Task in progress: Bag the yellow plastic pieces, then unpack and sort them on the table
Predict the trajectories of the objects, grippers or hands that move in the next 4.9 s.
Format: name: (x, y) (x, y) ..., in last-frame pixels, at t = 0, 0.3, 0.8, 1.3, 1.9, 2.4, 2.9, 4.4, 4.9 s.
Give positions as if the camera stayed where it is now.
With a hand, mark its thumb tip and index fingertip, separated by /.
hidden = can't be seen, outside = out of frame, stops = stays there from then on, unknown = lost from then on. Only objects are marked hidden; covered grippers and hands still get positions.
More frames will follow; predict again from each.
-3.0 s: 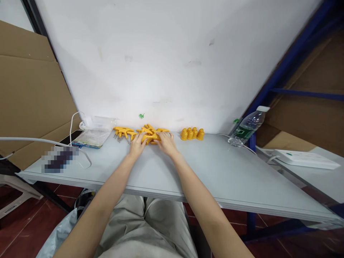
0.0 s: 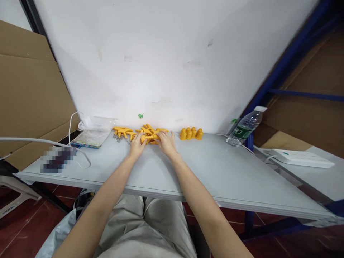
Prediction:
yellow T-handle corkscrew: (144, 138) (144, 138) (143, 138) (144, 140) (141, 139) (134, 135) (132, 131) stops
yellow plastic corkscrew sleeve: (154, 137) (154, 136) (155, 135) (160, 134) (173, 131) (193, 139) (192, 139) (187, 139) (186, 139)
left hand: (145, 139)/(145, 134) (146, 139)/(146, 134) (145, 139)/(145, 134) (147, 141)/(145, 137) (143, 139)/(142, 137) (138, 136)/(137, 136) (140, 134)/(134, 128) (112, 133)/(107, 129) (81, 141)/(68, 139)
right hand: (157, 138)/(154, 135) (159, 138)/(156, 136) (158, 138)/(155, 133) (162, 136)/(159, 132) (171, 132)/(172, 129) (190, 139)/(192, 138) (190, 140)/(191, 141) (187, 139)/(187, 142) (189, 139)/(188, 141)

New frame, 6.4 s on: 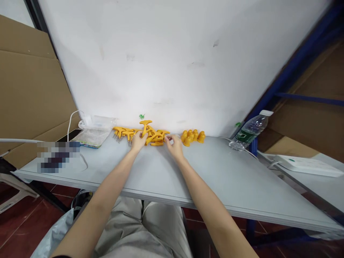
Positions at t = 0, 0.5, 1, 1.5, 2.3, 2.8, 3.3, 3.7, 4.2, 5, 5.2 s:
yellow T-handle corkscrew: (146, 123) (148, 135) (145, 139) (147, 141) (149, 143) (148, 142) (147, 143) (142, 138) (138, 135) (131, 128) (126, 124)
yellow plastic corkscrew sleeve: (144, 133) (155, 140) (155, 140) (157, 139) (159, 140) (159, 141) (182, 137) (196, 142) stops
left hand: (147, 134)/(146, 136) (151, 136)/(152, 142) (145, 140)/(148, 134) (148, 142)/(150, 137) (150, 143)/(152, 138) (149, 142)/(151, 137) (149, 145)/(148, 141) (146, 140)/(145, 139) (143, 136)/(141, 135) (134, 131)/(134, 127) (129, 129)/(130, 125)
right hand: (165, 137)/(164, 138) (154, 141)/(153, 138) (159, 142)/(156, 138) (164, 141)/(159, 139) (165, 141)/(160, 140) (161, 143)/(158, 140) (179, 136)/(181, 134) (193, 141)/(196, 140) (197, 147)/(199, 144) (192, 144)/(189, 145) (192, 145)/(189, 145)

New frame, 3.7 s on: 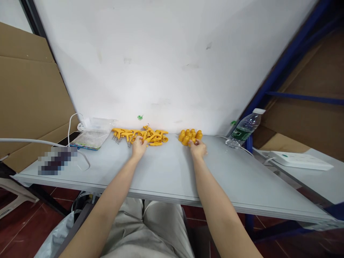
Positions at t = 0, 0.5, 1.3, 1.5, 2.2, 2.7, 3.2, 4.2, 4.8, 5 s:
yellow T-handle corkscrew: (141, 139) (137, 136) (130, 129) (125, 125) (123, 132) hidden hidden hidden hidden hidden
yellow plastic corkscrew sleeve: hidden hidden hidden hidden hidden hidden (152, 138) (159, 142) stops
left hand: (145, 141)/(144, 139) (141, 136)/(140, 135) (133, 132)/(132, 128) (128, 130)/(128, 126) (128, 137)/(131, 134) (136, 134)/(138, 134) (149, 142)/(148, 142) (148, 142)/(150, 132) (147, 143)/(149, 134) (147, 143)/(149, 135)
right hand: (191, 140)/(193, 140) (194, 146)/(197, 143) (189, 143)/(187, 144) (189, 144)/(187, 144) (189, 142)/(187, 144) (191, 141)/(189, 142) (163, 140)/(161, 141) (159, 142)/(159, 140) stops

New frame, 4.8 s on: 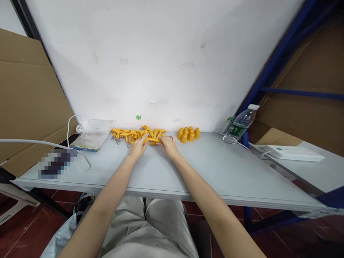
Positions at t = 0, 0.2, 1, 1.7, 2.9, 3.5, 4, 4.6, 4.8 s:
yellow T-handle corkscrew: (147, 139) (146, 140) (146, 141) (146, 141) (142, 142) (146, 144) (142, 139) (123, 125) (121, 125)
yellow plastic corkscrew sleeve: (156, 140) (156, 141) (156, 141) (156, 142) (179, 136) (197, 140) stops
left hand: (147, 142)/(148, 134) (147, 143)/(149, 135) (146, 144)/(148, 137) (147, 144)/(150, 137) (144, 145)/(144, 138) (147, 146)/(148, 141) (145, 140)/(145, 137) (124, 129)/(126, 125) (124, 133)/(126, 126)
right hand: (158, 141)/(156, 140) (158, 141)/(157, 140) (158, 144)/(156, 139) (160, 143)/(156, 141) (178, 137)/(180, 134) (198, 146)/(201, 143) (195, 146)/(194, 144) stops

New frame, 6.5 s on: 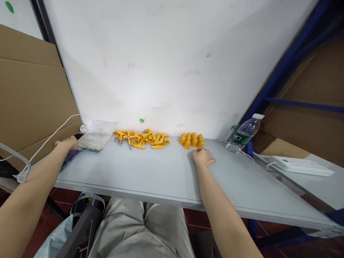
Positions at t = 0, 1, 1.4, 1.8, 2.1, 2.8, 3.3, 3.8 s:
yellow T-handle corkscrew: (153, 137) (153, 138) (147, 132) (145, 138) (148, 143) stops
yellow plastic corkscrew sleeve: (150, 142) (150, 138) (150, 136) (155, 140) (158, 144) (157, 145) (158, 146) (161, 146)
left hand: (85, 145)/(75, 139) (156, 146)/(159, 142) (146, 135)/(147, 132) (144, 138)/(145, 137) (150, 143)/(150, 135) (148, 146)/(151, 138) stops
right hand: (198, 152)/(197, 150) (187, 145)/(187, 144) (178, 144)/(177, 139) (159, 142)/(156, 137) (161, 145)/(158, 142) (160, 146)/(158, 143) (162, 146)/(159, 143) (166, 146)/(163, 143)

